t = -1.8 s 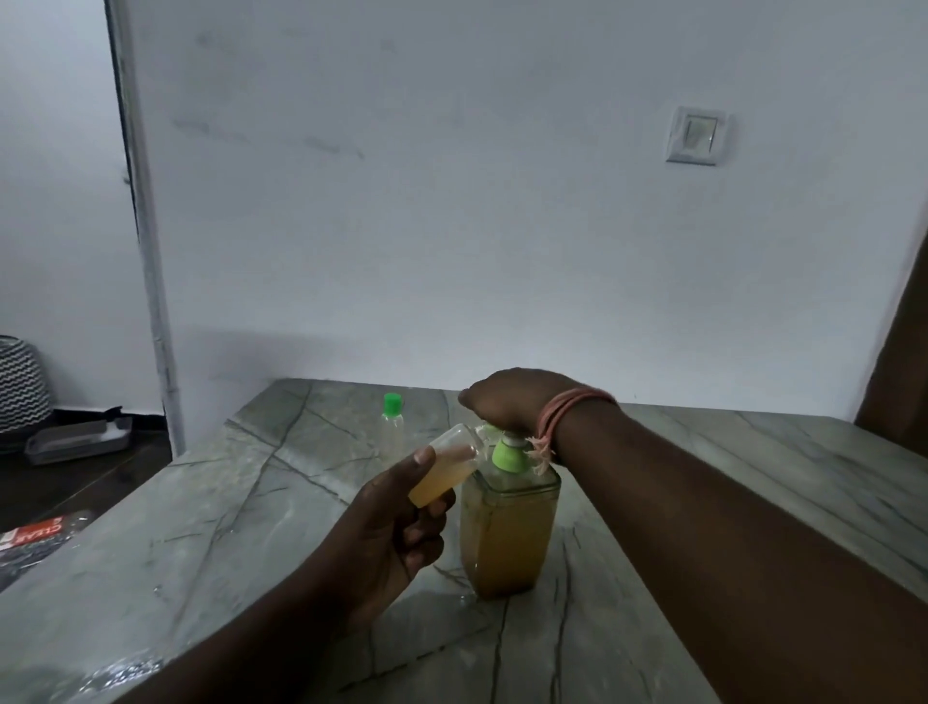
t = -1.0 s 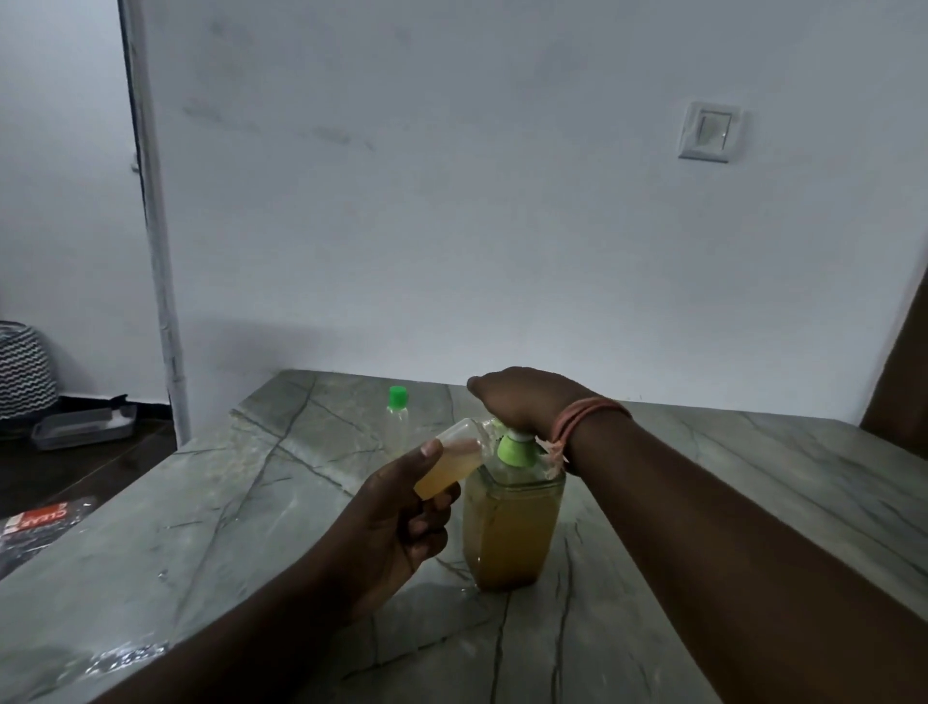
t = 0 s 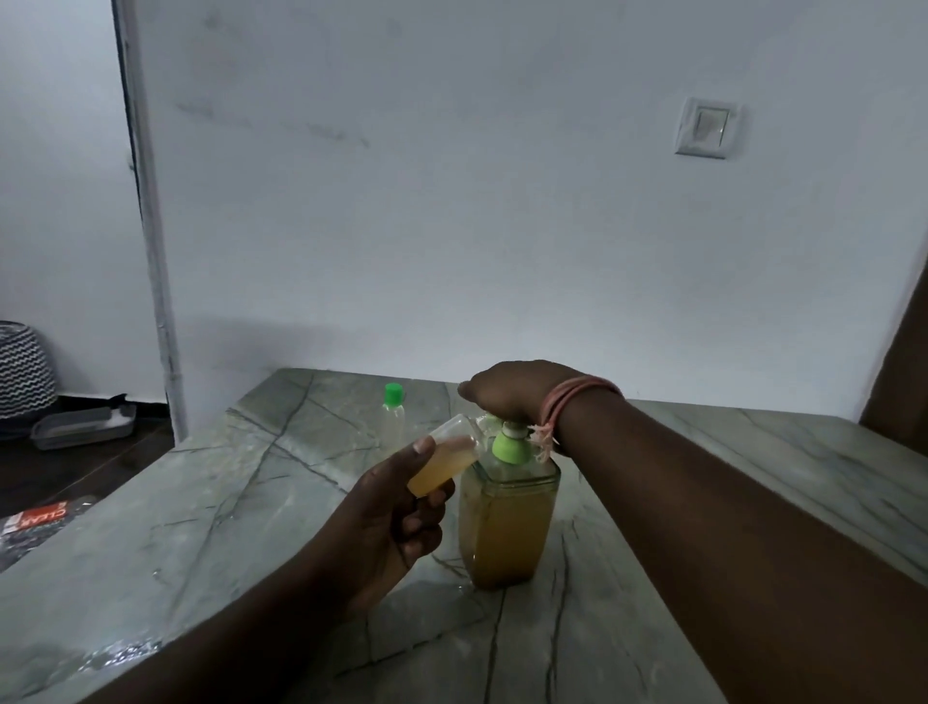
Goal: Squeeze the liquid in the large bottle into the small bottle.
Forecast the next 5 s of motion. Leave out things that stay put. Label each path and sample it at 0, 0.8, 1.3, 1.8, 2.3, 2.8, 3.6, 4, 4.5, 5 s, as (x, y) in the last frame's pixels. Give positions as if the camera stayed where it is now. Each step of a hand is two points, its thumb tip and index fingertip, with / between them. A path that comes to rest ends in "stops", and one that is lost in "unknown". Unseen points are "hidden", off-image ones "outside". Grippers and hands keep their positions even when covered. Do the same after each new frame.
right hand: (471, 381)/(478, 399) (493, 380)/(487, 402) (480, 369)/(482, 401) (486, 358)/(490, 393) (482, 358)/(496, 391) (480, 365)/(494, 396) (484, 368)/(492, 397) (470, 351)/(488, 385) (472, 355)/(486, 388) (474, 358)/(487, 392)

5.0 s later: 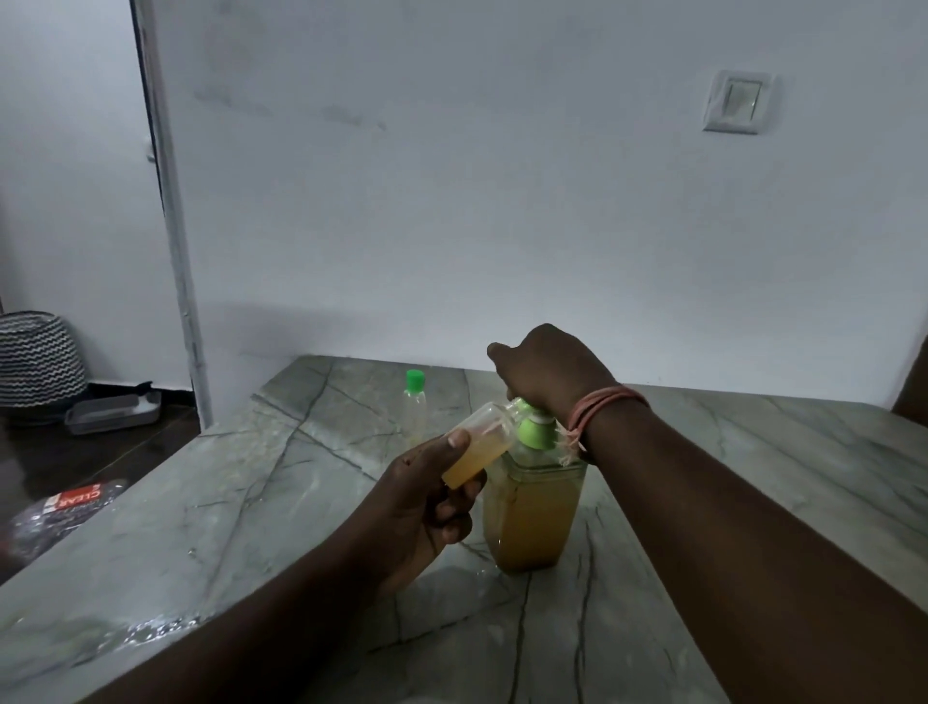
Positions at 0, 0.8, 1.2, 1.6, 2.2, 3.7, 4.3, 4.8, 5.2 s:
right hand: (498, 345)/(511, 379) (488, 342)/(511, 370) (484, 340)/(515, 361) (486, 346)/(514, 366) (480, 332)/(508, 362) (489, 354)/(507, 382) (490, 346)/(516, 369) (487, 348)/(508, 373) (481, 351)/(508, 371)

